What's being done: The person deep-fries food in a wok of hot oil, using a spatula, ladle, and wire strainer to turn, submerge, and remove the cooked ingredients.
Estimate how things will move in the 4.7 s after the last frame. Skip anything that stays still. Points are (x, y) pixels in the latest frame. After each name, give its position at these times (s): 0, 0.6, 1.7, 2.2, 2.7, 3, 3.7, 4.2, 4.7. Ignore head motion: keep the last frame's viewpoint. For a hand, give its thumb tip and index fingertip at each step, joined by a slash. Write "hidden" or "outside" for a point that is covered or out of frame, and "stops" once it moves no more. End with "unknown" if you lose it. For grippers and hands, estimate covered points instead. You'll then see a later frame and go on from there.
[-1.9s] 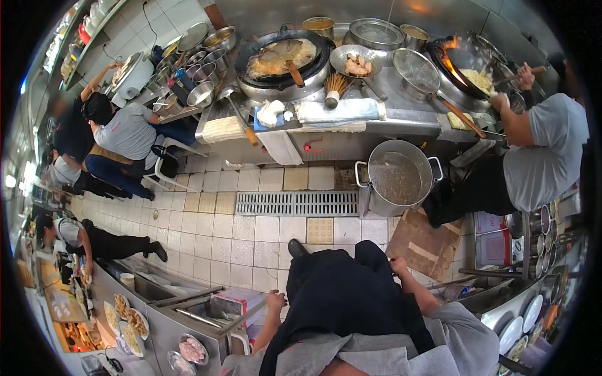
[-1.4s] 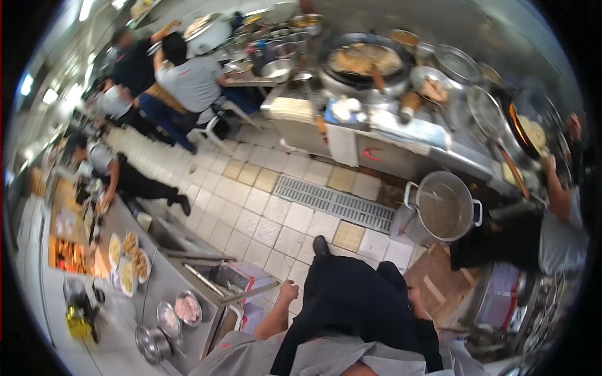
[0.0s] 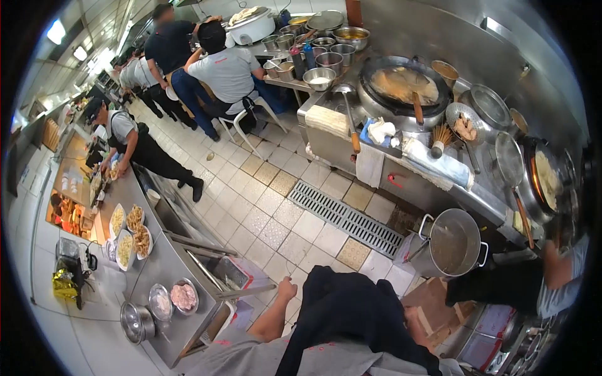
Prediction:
white towel: (370, 166) (370, 166) (370, 181) (376, 176) (369, 171) (368, 171) (371, 170) (369, 170) (369, 175)
left hand: (294, 286)/(289, 279) (278, 296)/(273, 292) (315, 260)/(310, 251) (372, 209)/(365, 189) (371, 196)/(376, 195) (365, 202)/(366, 206) (364, 195)/(366, 203) (366, 198)/(367, 206) (363, 209)/(364, 212)
right hand: (403, 306)/(405, 306) (388, 253)/(387, 255) (366, 203)/(365, 203) (378, 192)/(374, 187) (378, 185)/(367, 193) (375, 193)/(364, 200) (379, 197)/(368, 202) (376, 197)/(366, 201) (383, 209)/(381, 213)

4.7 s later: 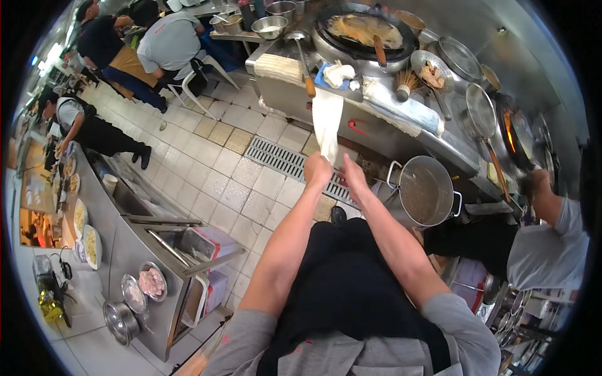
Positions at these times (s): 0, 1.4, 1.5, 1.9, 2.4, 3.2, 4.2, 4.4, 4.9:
wire strainer with wooden handle: (373, 31) (373, 31) (373, 31) (372, 29) (382, 13) (391, 21) (399, 16) (395, 11) (377, 7)
small golden fried pieces: hidden hidden hidden hidden hidden hidden (381, 6) outside outside
left hand: (323, 157)/(325, 160) (289, 314)/(286, 312) (290, 302)/(286, 299) (270, 272)/(267, 269) (276, 285)/(276, 283) (272, 236)/(270, 231) (279, 221)/(275, 221) (262, 193)/(258, 192) (302, 69)/(309, 71)
right hand: (346, 156)/(343, 160) (347, 139)/(357, 134) (344, 127)/(352, 126) (367, 59)/(377, 48) (393, 44)/(397, 39) (408, 44)/(410, 47) (423, 44)/(423, 48) (417, 39)/(417, 43) (374, 24)/(371, 28)

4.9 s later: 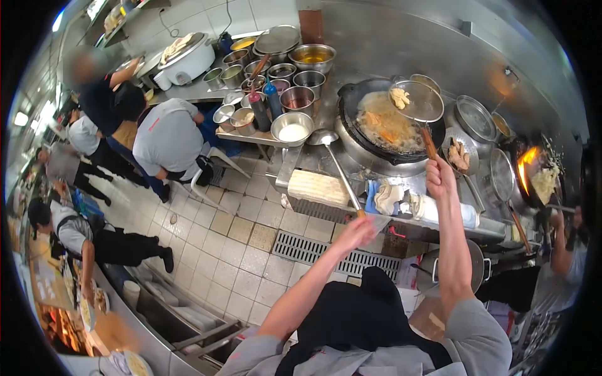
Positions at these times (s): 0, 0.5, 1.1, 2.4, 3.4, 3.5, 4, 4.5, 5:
wire strainer with wooden handle: (418, 102) (398, 106) (358, 81) (354, 86) (357, 87) (357, 86) (358, 91) (361, 92) (370, 96)
long metal ladle with wooden grip: (340, 172) (340, 172) (335, 177) (436, 154) (415, 159) (413, 159) (422, 165) (437, 170) (447, 166)
small golden fried pieces: (400, 98) (384, 101) (350, 74) (351, 80) (356, 81) (356, 82) (357, 86) (359, 86) (375, 93)
left hand: (370, 225)/(373, 220) (408, 169)/(407, 177) (353, 129)/(353, 134) (347, 127)/(348, 131) (351, 135)/(352, 139) (350, 135)/(352, 139) (351, 140)/(352, 143) (349, 146)/(349, 149) (363, 157)/(363, 159)
right hand: (437, 153)/(436, 162) (403, 171)/(397, 177) (352, 223)/(359, 218) (439, 189)/(440, 193) (414, 189)/(414, 192) (410, 188)/(411, 191) (430, 184)/(429, 188) (452, 217)/(456, 206) (479, 210)/(475, 191)

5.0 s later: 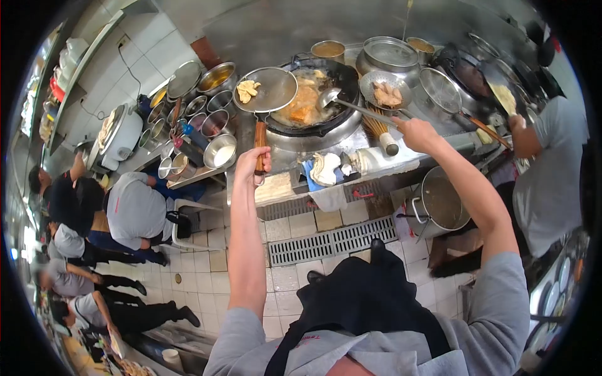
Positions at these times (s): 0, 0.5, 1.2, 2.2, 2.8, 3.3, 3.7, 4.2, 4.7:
wire strainer with wooden handle: (265, 90) (280, 87) (272, 84) (283, 79) (321, 75) (286, 66) (278, 74) (283, 84) (312, 80)
long metal ladle with wooden grip: (366, 111) (399, 92) (366, 92) (355, 81) (353, 69) (354, 101) (338, 112) (357, 97) (345, 80)
small golden fried pieces: (247, 90) (261, 87) (255, 83) (267, 77) (308, 76) (274, 66) (266, 74) (272, 81) (302, 79)
left hand: (266, 149)/(268, 150) (284, 149)/(285, 151) (275, 141)/(278, 143) (292, 126)/(293, 129) (317, 113)/(320, 116) (287, 116)/(290, 118) (278, 128)/(281, 130) (288, 133)/(288, 137) (306, 123)/(310, 126)
right hand: (411, 135)/(398, 119) (450, 106)/(435, 94) (380, 118)/(383, 120) (375, 92)/(372, 96) (375, 102)/(372, 98) (364, 125)/(367, 127) (350, 122)/(355, 130) (378, 113)/(382, 122) (363, 104)/(368, 105)

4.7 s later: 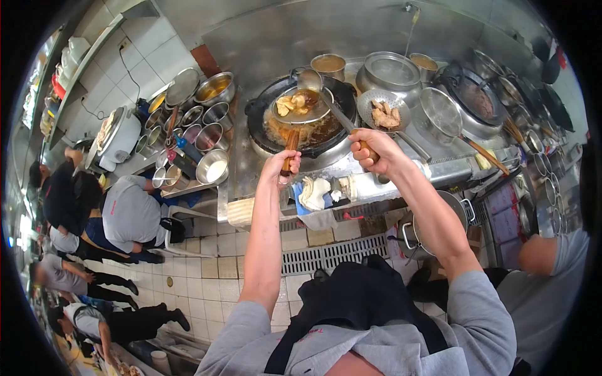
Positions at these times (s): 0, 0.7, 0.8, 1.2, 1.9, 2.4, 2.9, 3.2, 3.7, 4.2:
wire strainer with wooden handle: (303, 105) (261, 84) (257, 83) (244, 89) (268, 102) (295, 106) (267, 95) (247, 93) (246, 104) (241, 102)
long metal ladle with wooden grip: (336, 110) (331, 101) (325, 106) (319, 114) (353, 128) (342, 106) (343, 97) (325, 119) (329, 123) (318, 112)
large battered fried fish: (293, 131) (293, 131) (293, 131) (293, 131) (293, 131) (293, 131) (293, 131) (293, 131) (282, 128) (283, 121)
small golden fried pieces: (293, 103) (250, 84) (245, 84) (234, 91) (257, 101) (285, 105) (260, 96) (240, 92) (239, 104) (233, 102)
left hand: (294, 151)/(299, 154) (258, 133)/(264, 135) (254, 134)/(260, 136) (244, 142)/(250, 142) (270, 153)/(271, 156) (288, 150)/(293, 153) (264, 144)/(270, 146) (245, 144)/(251, 144) (245, 152)/(251, 153) (242, 152)/(248, 152)
right hand: (352, 138)/(358, 139) (350, 129)/(351, 129) (351, 135)/(351, 130) (355, 145)/(352, 134) (375, 143)/(378, 149) (361, 130)/(365, 130) (369, 139)/(367, 123) (361, 150)/(354, 132) (380, 149)/(365, 134) (346, 136)/(341, 125)

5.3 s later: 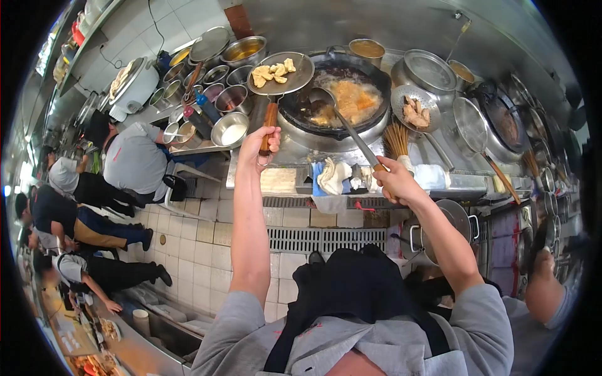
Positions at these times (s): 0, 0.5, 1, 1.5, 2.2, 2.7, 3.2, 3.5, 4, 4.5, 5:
wire strainer with wooden handle: (280, 74) (282, 73) (286, 80) (314, 85) (301, 78) (287, 76) (282, 76) (274, 73) (262, 71) (260, 75) (271, 74)
long metal ladle with wooden grip: (353, 133) (346, 129) (362, 98) (380, 95) (392, 137) (363, 134) (356, 133) (341, 106) (321, 108) (340, 127) (336, 125)
small golden fried pieces: (273, 72) (273, 71) (278, 77) (310, 83) (296, 75) (282, 74) (278, 75) (269, 71) (258, 70) (255, 74) (265, 72)
left hand: (272, 128)/(278, 129) (270, 128)/(275, 129) (279, 131)/(282, 133) (297, 132)/(303, 135) (283, 134)/(289, 136) (275, 132)/(280, 133) (270, 133)/(276, 134) (264, 130)/(270, 131) (254, 130)/(259, 131) (253, 131)/(259, 132) (261, 131)/(266, 132)
right hand: (376, 175)/(376, 159) (373, 145)/(376, 151) (387, 124)/(391, 132) (407, 154)/(406, 132) (431, 181)/(425, 161) (392, 165)/(391, 164) (376, 166)/(374, 161) (356, 144)/(356, 131) (334, 144)/(332, 139) (371, 163)/(371, 152) (356, 144)/(359, 150)

